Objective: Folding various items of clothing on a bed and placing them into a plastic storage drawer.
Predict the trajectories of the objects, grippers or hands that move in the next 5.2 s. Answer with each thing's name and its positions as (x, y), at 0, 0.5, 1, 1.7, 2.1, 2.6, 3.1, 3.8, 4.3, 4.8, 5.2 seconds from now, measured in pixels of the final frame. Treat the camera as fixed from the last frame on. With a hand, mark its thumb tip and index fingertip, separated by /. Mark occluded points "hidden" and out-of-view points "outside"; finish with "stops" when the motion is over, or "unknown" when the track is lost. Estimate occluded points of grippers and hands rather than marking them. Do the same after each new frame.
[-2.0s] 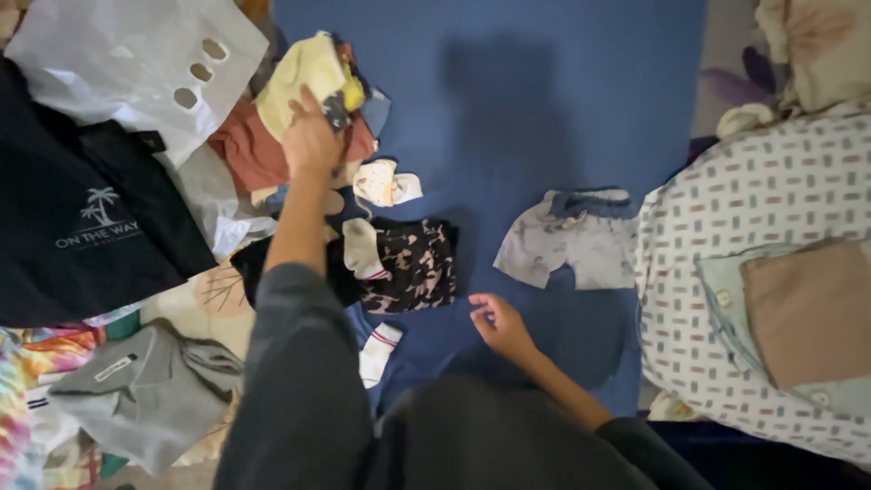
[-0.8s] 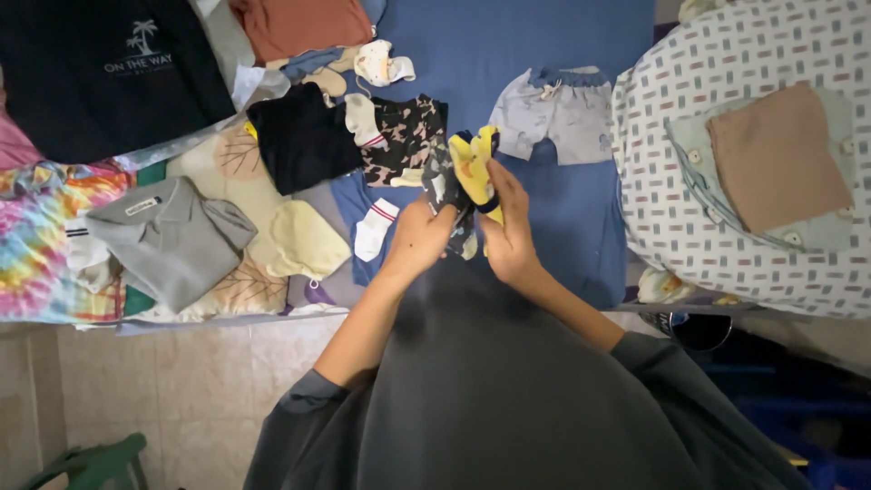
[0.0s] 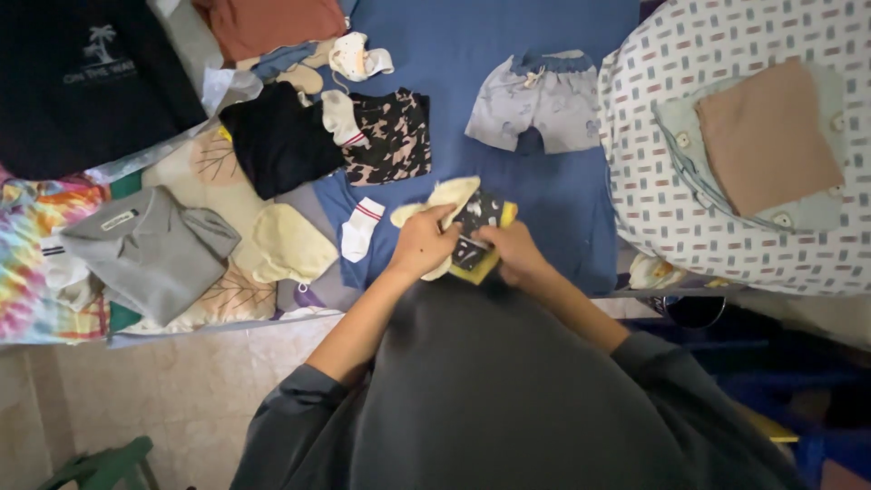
gray printed and yellow underwear bundle: (480, 234) (520, 140) (528, 86) (514, 117) stops
pale yellow bath mitt: (442, 207) (432, 151) (429, 148) (440, 235) (442, 233) (421, 268) stops
beige and rust baby overalls: (276, 24) (276, 24) (276, 24) (276, 24) outside outside (419, 179) (422, 224) (422, 223) (416, 203) (415, 174)
left hand: (458, 226)/(454, 206) (419, 144)/(427, 142) (420, 140)/(430, 139) (346, 96)/(348, 76) (294, 37)/(283, 20) outside (385, 195)/(388, 163) (387, 252)/(379, 249) (377, 244)/(372, 252) (340, 214)/(351, 207) (331, 214)/(341, 204)
right hand: (474, 233)/(473, 217) (542, 162)/(535, 148) (547, 98)/(558, 82) (444, 215)/(454, 187) (449, 219)/(463, 199) (446, 195)/(453, 168) (460, 175)/(435, 163) (470, 243)/(479, 250) (466, 240)/(468, 244) (482, 193)/(481, 188) (477, 197)/(482, 182)

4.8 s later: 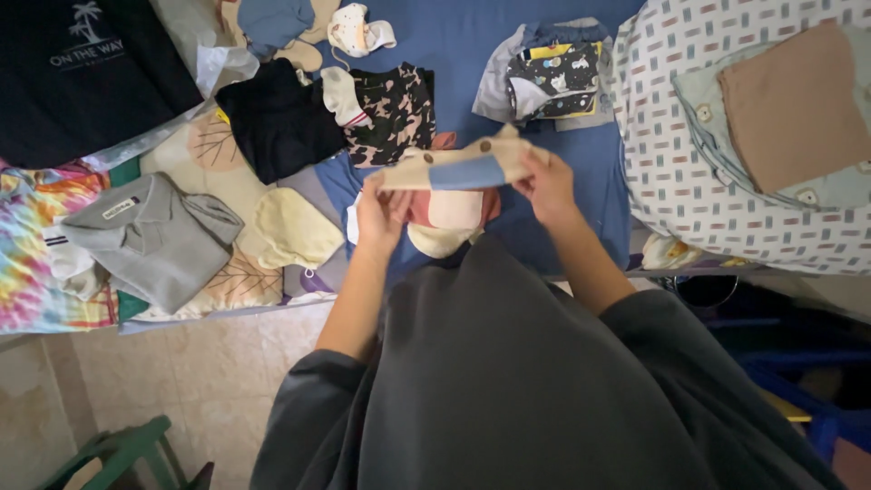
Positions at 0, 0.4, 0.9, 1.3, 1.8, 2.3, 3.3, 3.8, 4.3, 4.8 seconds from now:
beige and rust baby overalls: (456, 166) (459, 134) (454, 187) (450, 182) (464, 172) (467, 174) (563, 68) (556, 46) (539, 66) (539, 66)
blue, beige and rust bonnet bundle: (279, 24) (279, 24) (279, 24) (279, 24) (279, 24) (279, 24) (279, 24) (279, 24) outside outside
left hand: (379, 177)/(389, 170) (371, 176)/(381, 166) (414, 209)/(423, 224) (408, 195)/(430, 188) (439, 203)/(442, 180) (414, 199)/(416, 197) (495, 143)/(487, 147) (351, 50)/(354, 50) (261, 25)/(254, 51) outside
right hand: (526, 155)/(525, 150) (524, 158)/(528, 142) (499, 209)/(496, 212) (502, 201)/(486, 211) (500, 182)/(490, 174) (514, 179)/(504, 155) (598, 94)/(650, 84) (523, 101)/(577, 48) (523, 106)/(585, 57) (463, 92)/(490, 57)

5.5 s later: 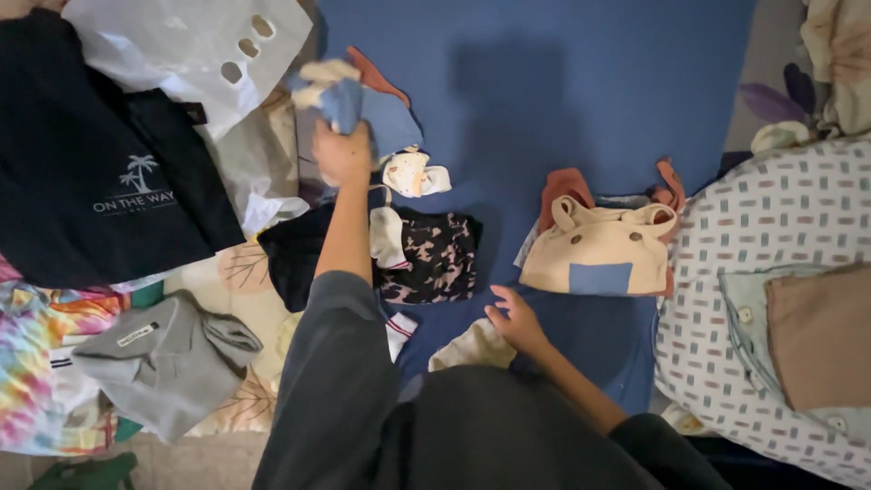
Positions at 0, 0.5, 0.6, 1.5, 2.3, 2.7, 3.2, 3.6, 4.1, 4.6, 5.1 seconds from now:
blue, beige and rust bonnet bundle: (351, 106) (424, 131) (461, 189) (510, 366) (583, 224) (579, 223) (588, 216) stops
folded black and yellow clothes stack: (297, 256) (297, 256) (297, 256) (297, 256) (297, 256) (297, 256) (297, 256) (297, 256) (297, 256) (297, 256) (301, 209)
left hand: (362, 124)/(328, 119) (420, 147)/(402, 118) (455, 207)/(451, 181) (506, 377)/(505, 343) (542, 248)/(544, 253) (551, 274)/(564, 231) (479, 345)/(467, 301) (442, 363)/(432, 331) (427, 374)/(416, 336) (334, 267)/(323, 261) (319, 224)/(328, 228)
right hand: (487, 308)/(493, 286) (504, 303)/(501, 288) (545, 294)/(528, 278) (559, 355)/(536, 330) (629, 234)/(639, 209) (555, 254)/(604, 215) (568, 299)/(618, 274) (535, 369)/(546, 336) (527, 353)/(540, 324) (483, 321)/(494, 298) (455, 327)/(454, 305)

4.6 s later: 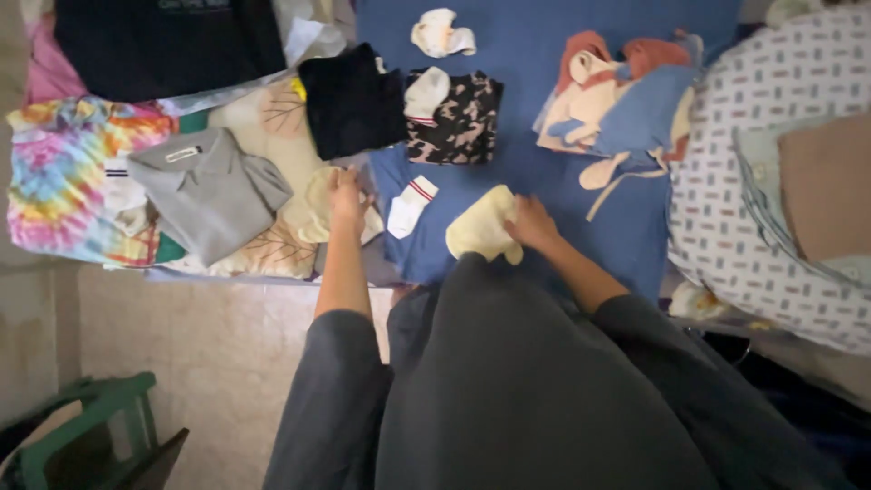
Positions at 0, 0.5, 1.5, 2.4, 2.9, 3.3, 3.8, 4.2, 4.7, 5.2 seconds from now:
folded black and yellow clothes stack: (351, 102) (306, 83) (453, 241) outside outside outside outside outside outside outside
left hand: (350, 171)/(339, 167) (333, 128)/(343, 133) (424, 238)/(422, 238) (591, 435)/(591, 436) outside outside outside outside outside outside
right hand: (502, 224)/(513, 203) (472, 230)/(472, 209) (502, 228)/(456, 217) outside outside outside outside outside outside outside

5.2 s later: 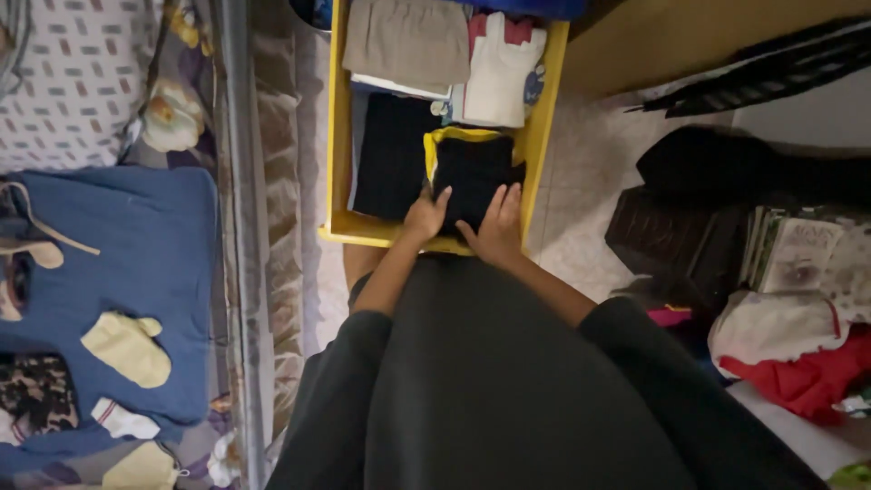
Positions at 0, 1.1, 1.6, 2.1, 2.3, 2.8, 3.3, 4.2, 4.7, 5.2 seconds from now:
folded black and yellow clothes stack: (472, 177) (433, 295) stops
folded black and pink patterned shorts: (34, 392) (34, 392) (34, 392) (34, 392) (34, 392) (86, 429) (146, 392) (385, 371) (507, 311) (488, 284)
white sock with red stripes: (124, 419) (124, 419) (124, 419) (124, 419) (124, 419) (205, 441) (192, 433) (346, 358) (437, 319) (424, 306)
white sock with red stripes: (45, 453) (45, 453) (45, 453) (45, 453) (45, 453) (74, 477) (118, 472) hidden hidden hidden
left hand: (448, 188)/(426, 183) (330, 402)/(299, 378) outside outside outside outside outside (306, 409)/(310, 391) (450, 316)/(415, 289) (445, 310)/(427, 291)
right hand: (459, 222)/(504, 182) (336, 332)/(325, 283) (279, 453)/(236, 427) (143, 473)/(128, 451) (63, 480)/(78, 466) outside (83, 460)/(78, 443) (402, 395)/(397, 370) (535, 333)/(536, 319) (521, 317)/(523, 307)

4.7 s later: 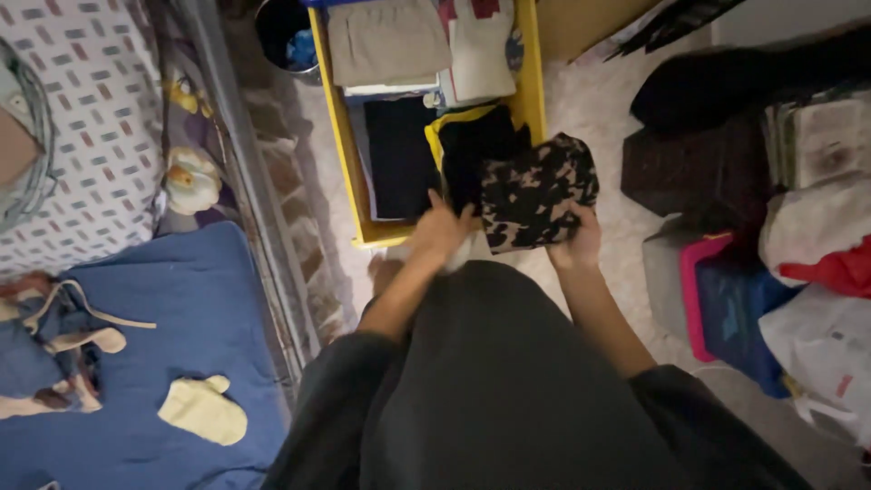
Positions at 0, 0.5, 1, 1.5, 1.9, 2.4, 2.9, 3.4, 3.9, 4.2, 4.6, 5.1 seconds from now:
pale yellow bath mitt: (203, 410) (203, 410) (203, 410) (203, 410) (203, 410) (203, 410) (203, 410) (203, 410) (203, 410) (203, 410) (203, 410) (209, 431)
folded black and pink patterned shorts: (539, 192) (511, 175) (483, 167) (481, 189) (481, 189) (481, 189) (481, 189) (481, 189) (481, 189) (481, 189) (481, 189) hidden
white sock with red stripes: (460, 249) (448, 242) (393, 222) (410, 226) (400, 221) (438, 214) (467, 141) (436, 121) hidden hidden hidden hidden
white sock with red stripes: hidden hidden (378, 205) (387, 204) (370, 191) (431, 207) (467, 141) (436, 121) hidden hidden hidden hidden
left hand: (474, 206)/(430, 189) (467, 212)/(444, 200) (390, 227)/(382, 209) (383, 211)/(399, 215) (376, 194)/(376, 183) (411, 213)/(415, 194) (446, 175)/(446, 166) (424, 175)/(389, 156) (373, 276)/(354, 257) (319, 367)/(297, 352) (263, 472)/(251, 486) outside
right hand: (576, 205)/(575, 190) (556, 195)/(556, 186) (453, 194)/(515, 153) (427, 219)/(463, 166) (403, 235)/(399, 232) (441, 217)/(430, 195) (477, 151)/(479, 125) (448, 135)/(446, 129) (416, 171)/(411, 161) (323, 348)/(305, 347) (264, 432)/(255, 428) (198, 415)/(168, 395)

